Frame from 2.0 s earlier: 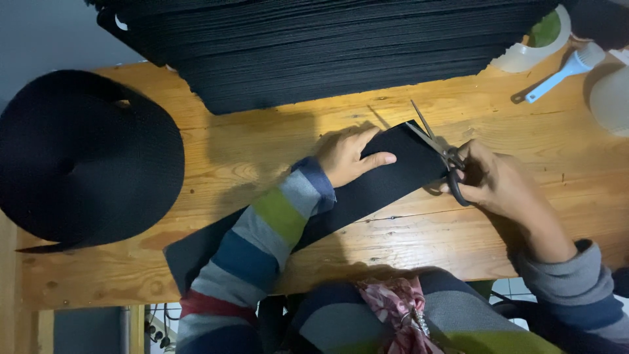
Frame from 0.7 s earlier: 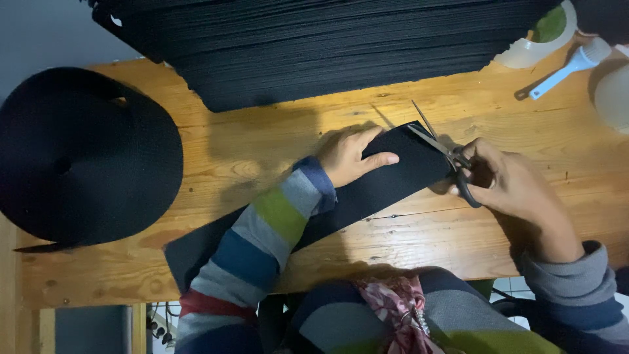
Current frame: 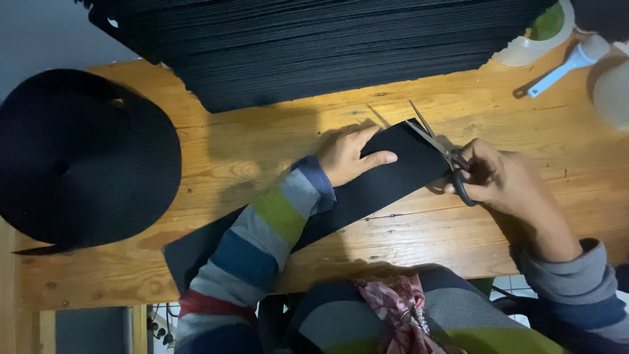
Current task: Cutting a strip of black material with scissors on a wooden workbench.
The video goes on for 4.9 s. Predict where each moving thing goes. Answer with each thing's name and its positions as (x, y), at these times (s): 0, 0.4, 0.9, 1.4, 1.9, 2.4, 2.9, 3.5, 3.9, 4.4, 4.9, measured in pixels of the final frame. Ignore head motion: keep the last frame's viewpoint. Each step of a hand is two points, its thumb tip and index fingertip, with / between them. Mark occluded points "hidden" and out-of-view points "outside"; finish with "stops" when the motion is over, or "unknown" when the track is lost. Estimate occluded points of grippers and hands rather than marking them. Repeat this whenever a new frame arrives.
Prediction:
black-handled scissors: (449, 155) (449, 156) (448, 154) (448, 153) (447, 153) (446, 151) (445, 150) (444, 150) (443, 151) (465, 138) (451, 111)
left hand: (392, 157)/(385, 127) (393, 155)/(385, 127) (394, 156)/(385, 131) (393, 157)/(385, 130) (394, 159)/(388, 131) (393, 158)/(388, 128) (394, 159)/(389, 130) (396, 160)/(390, 132) (395, 160)/(389, 132) (395, 159)/(383, 134) (380, 143)/(365, 115)
right hand: (451, 187)/(468, 171) (450, 187)/(469, 171) (451, 187)/(463, 167) (449, 186)/(468, 168) (451, 183)/(470, 168) (446, 185)/(465, 166) (444, 186)/(463, 166) (442, 186)/(461, 165) (447, 183)/(461, 168) (454, 167)/(465, 152) (442, 133)/(447, 117)

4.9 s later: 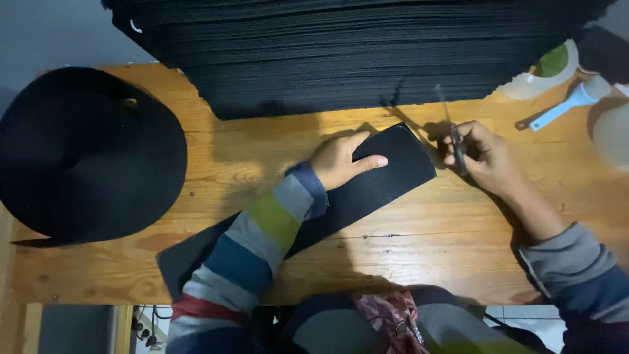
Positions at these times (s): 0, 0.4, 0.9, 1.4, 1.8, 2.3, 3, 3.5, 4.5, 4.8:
black-handled scissors: (454, 136) (460, 144) (438, 148) (439, 143) (457, 154) (443, 163) (435, 174) stops
left hand: (382, 162)/(370, 133) (388, 157)/(369, 132) (387, 159)/(369, 136) (377, 152)/(363, 128) (367, 148)/(353, 129) (370, 149)/(358, 130) (370, 151)/(371, 140) stops
right hand: (444, 156)/(450, 141) (432, 171)/(444, 144) (421, 166)/(438, 148) (431, 171)/(437, 153) (454, 179)/(455, 171) (441, 191)/(444, 182) (437, 210)/(452, 192) stops

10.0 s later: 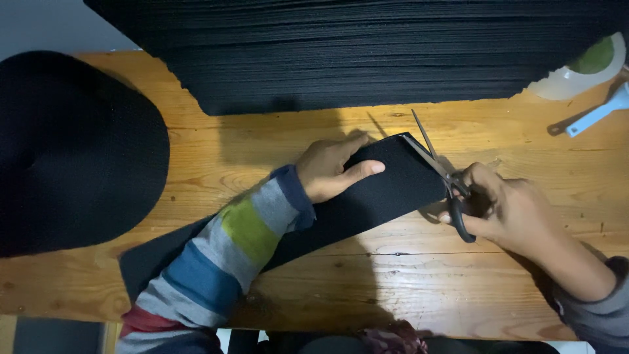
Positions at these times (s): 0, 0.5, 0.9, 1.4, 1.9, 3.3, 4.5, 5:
left hand: (376, 168)/(372, 138) (378, 167)/(375, 147) (380, 170)/(376, 152) (381, 169)/(369, 157) (381, 170)/(372, 156) (387, 176)/(368, 166) (388, 178)/(376, 161) (390, 179)/(371, 165)

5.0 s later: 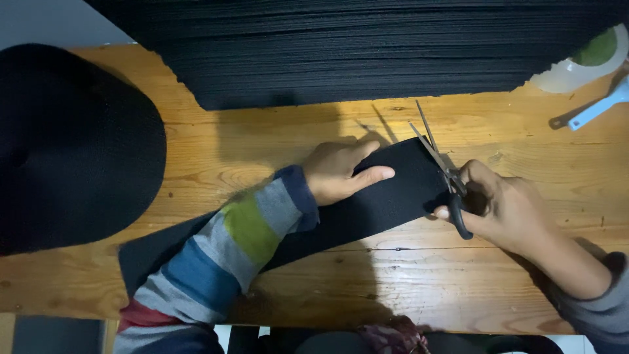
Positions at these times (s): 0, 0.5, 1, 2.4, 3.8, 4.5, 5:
left hand: (390, 174)/(371, 160) (388, 175)/(375, 154) (392, 177)/(378, 163) (394, 180)/(368, 171) (394, 184)/(373, 171) (397, 186)/(388, 163) (398, 189)/(375, 175)

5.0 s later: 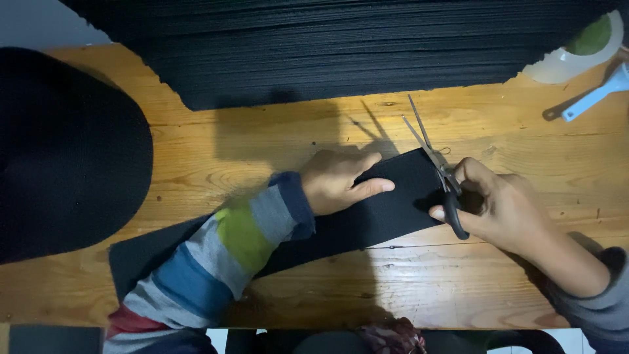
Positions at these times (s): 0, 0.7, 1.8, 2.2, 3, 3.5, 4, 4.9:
black-handled scissors: (444, 174) (444, 173) (441, 170) (477, 161) (467, 170) (470, 168) (465, 171) (455, 164)
left hand: (390, 186)/(367, 173) (389, 184)/(366, 167) (392, 189)/(366, 177) (390, 185)/(365, 176) (389, 184)/(373, 168) (384, 172)/(371, 162) (383, 169)/(363, 166) (382, 172)/(378, 157)
right hand: (436, 216)/(466, 195) (436, 214)/(468, 195) (435, 205)/(467, 196) (473, 203)/(476, 178) (465, 203)/(468, 194) (461, 204)/(474, 192) (466, 206)/(466, 197) (438, 198)/(457, 190)

